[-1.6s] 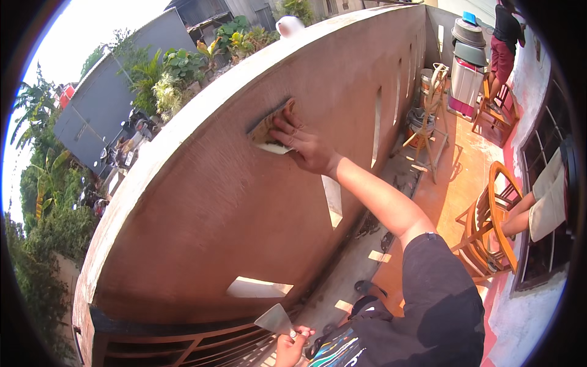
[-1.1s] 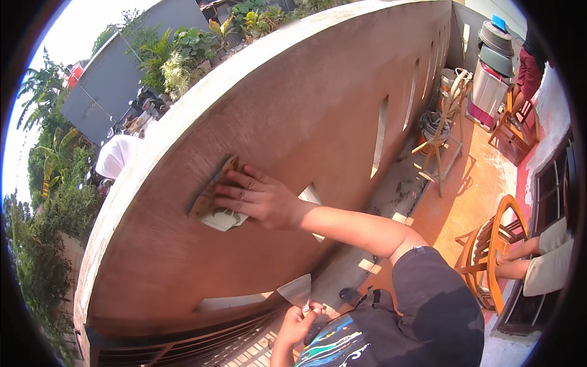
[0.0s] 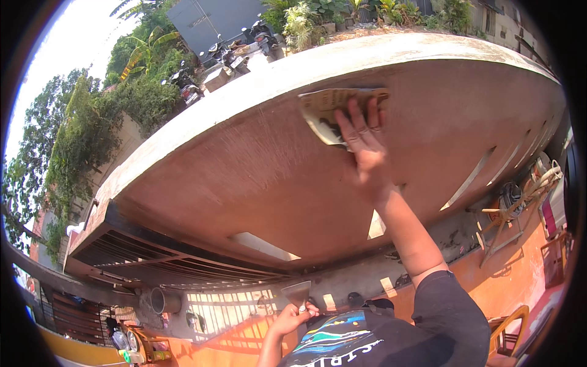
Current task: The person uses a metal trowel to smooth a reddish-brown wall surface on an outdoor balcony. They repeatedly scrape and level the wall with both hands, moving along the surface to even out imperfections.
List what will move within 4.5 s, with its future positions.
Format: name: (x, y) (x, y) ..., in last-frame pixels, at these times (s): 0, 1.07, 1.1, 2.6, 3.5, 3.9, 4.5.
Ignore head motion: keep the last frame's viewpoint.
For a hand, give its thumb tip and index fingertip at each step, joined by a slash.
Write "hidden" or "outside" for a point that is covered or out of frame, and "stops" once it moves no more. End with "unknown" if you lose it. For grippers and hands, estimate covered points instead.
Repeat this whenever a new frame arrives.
metal trowel: (298, 294) (200, 314) (202, 310) (208, 301) (210, 267) (254, 219) (249, 191)
sheet of sandpaper: (336, 114) (302, 128) (323, 123) (150, 243) (161, 252) stops
left hand: (312, 312)/(316, 311) (220, 328)/(221, 325) (219, 326)/(221, 324) (220, 321)/(222, 322) (216, 288)/(232, 294) (242, 238)/(270, 248) (238, 214)/(261, 233)
right hand: (353, 149)/(351, 125) (245, 152)/(258, 136) (266, 147)/(281, 136) (156, 258)/(162, 255) (221, 306)/(233, 283) (255, 277)/(258, 265) (253, 263)/(256, 255)

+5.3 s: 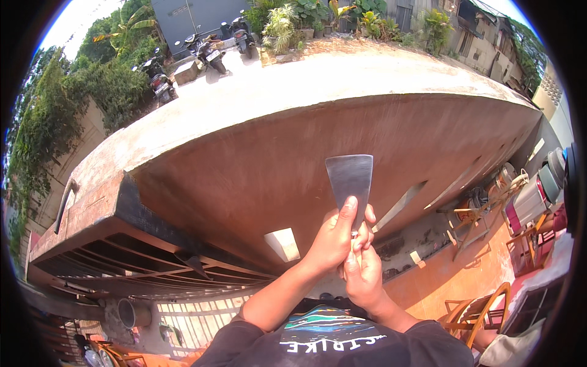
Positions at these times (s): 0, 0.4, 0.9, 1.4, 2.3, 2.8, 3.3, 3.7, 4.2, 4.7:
metal trowel: (350, 181) (354, 171) (348, 186) (341, 196) (338, 195) (341, 184) (338, 170) (341, 181) (342, 175) (338, 178)
left hand: (349, 194)/(370, 219) (350, 197)/(370, 221) (347, 200)/(366, 225) (345, 199)/(358, 227) (344, 191)/(358, 223) (341, 199)/(356, 229) (334, 194)/(354, 223) (343, 193)/(359, 223) (342, 193)/(361, 224) (340, 188)/(359, 219)
right hand: (349, 253)/(345, 246) (348, 255)/(345, 249) (344, 259)/(340, 254) (336, 255)/(334, 251) (335, 250)/(334, 244) (335, 258)/(333, 252) (335, 254)/(333, 248) (336, 254)/(336, 245) (340, 258)/(338, 249) (338, 251)/(335, 242)

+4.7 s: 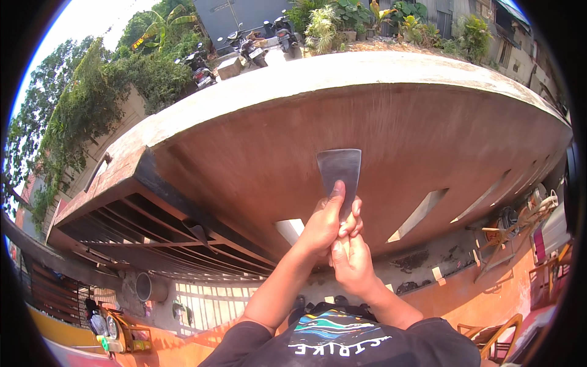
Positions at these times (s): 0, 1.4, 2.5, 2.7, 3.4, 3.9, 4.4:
metal trowel: (339, 171) (372, 134) (339, 144) (342, 170) (347, 165) (346, 148) (347, 156)
left hand: (337, 179)/(356, 213) (407, 216)/(397, 198) (373, 204)/(365, 201) (379, 210)/(370, 204) (392, 203)/(375, 198) (389, 208)/(375, 201) (390, 214)/(373, 209)
right hand: (333, 244)/(333, 235) (355, 233)/(373, 198) (355, 235)/(351, 208) (353, 235)/(355, 204) (362, 227)/(364, 192) (361, 231)/(364, 200) (347, 250)/(354, 224)

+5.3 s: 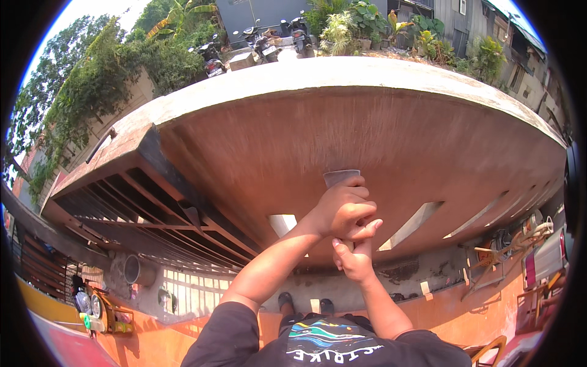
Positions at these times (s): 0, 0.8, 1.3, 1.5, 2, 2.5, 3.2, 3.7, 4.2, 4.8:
metal trowel: (341, 178) (338, 175) (355, 153) (349, 162) (342, 172) (350, 161) (338, 150) (346, 130) (322, 157) (354, 111)
left hand: (383, 213)/(368, 210) (381, 214)/(363, 208) (383, 218)/(366, 212) (382, 214)/(364, 210) (373, 220)/(355, 214) (374, 213)/(356, 211) (370, 207)/(352, 204) (378, 191)/(360, 189) (366, 203)/(346, 201) (392, 189)/(372, 182)
right hand: (336, 231)/(348, 205) (330, 234)/(341, 211) (326, 237)/(339, 213) (321, 234)/(335, 211) (310, 232)/(325, 211) (315, 231)/(326, 213) (307, 228)/(315, 211) (307, 216)/(316, 199) (293, 221)/(305, 201) (312, 220)/(321, 196)

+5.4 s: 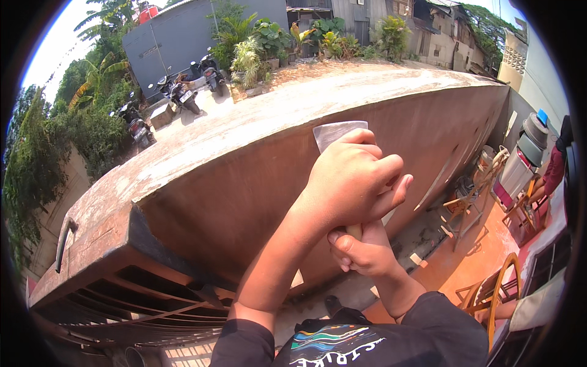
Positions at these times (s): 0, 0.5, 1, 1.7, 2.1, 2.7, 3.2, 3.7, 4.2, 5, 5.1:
metal trowel: (338, 133) (324, 205) (324, 221) (323, 195) (327, 188) (323, 209) (325, 205) (320, 193) (324, 206) (324, 211) (325, 194)
left hand: (397, 184)/(380, 187) (369, 235)/(356, 237) (364, 243)/(354, 245) (371, 224)/(357, 230) (373, 222)/(358, 227) (376, 229)/(359, 229) (378, 235)/(360, 235) (378, 227)/(356, 224) (381, 239)/(358, 231) stops
right hand: (335, 238)/(332, 225) (329, 279)/(325, 260) (333, 269)/(332, 274) (323, 256)/(322, 253) (330, 254)/(328, 252) (336, 259)/(333, 256) (335, 263)/(331, 261) (333, 259)/(331, 255) (333, 263)/(332, 257) (333, 261)/(334, 271) (334, 260)/(334, 268)

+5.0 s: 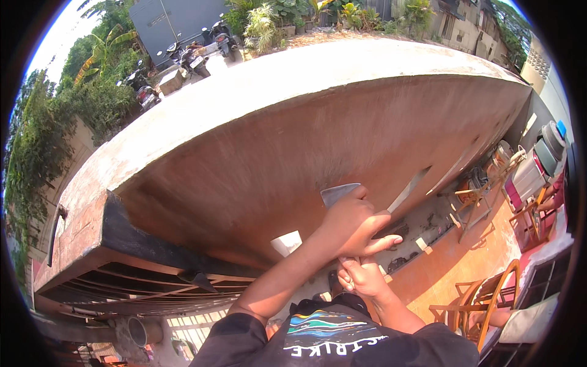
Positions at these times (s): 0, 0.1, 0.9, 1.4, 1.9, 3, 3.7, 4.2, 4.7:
metal trowel: (338, 194) (341, 174) (341, 180) (338, 184) (335, 184) (335, 182) (336, 177) (342, 161) (342, 183)
left hand: (402, 237)/(372, 223) (402, 234)/(371, 219) (410, 241)/(381, 218) (409, 246)/(381, 220) (406, 253)/(378, 224) (398, 259)/(371, 228) (398, 257)/(373, 224) (400, 254)/(376, 222) (413, 238)/(384, 212)
right hand: (343, 250)/(342, 261) (344, 250)/(343, 258) (345, 249)/(343, 251) (342, 252)/(345, 266) (335, 260)/(341, 275) (330, 266)/(330, 277) (326, 265)/(327, 273) (329, 259)/(332, 270) (340, 241)/(339, 249)

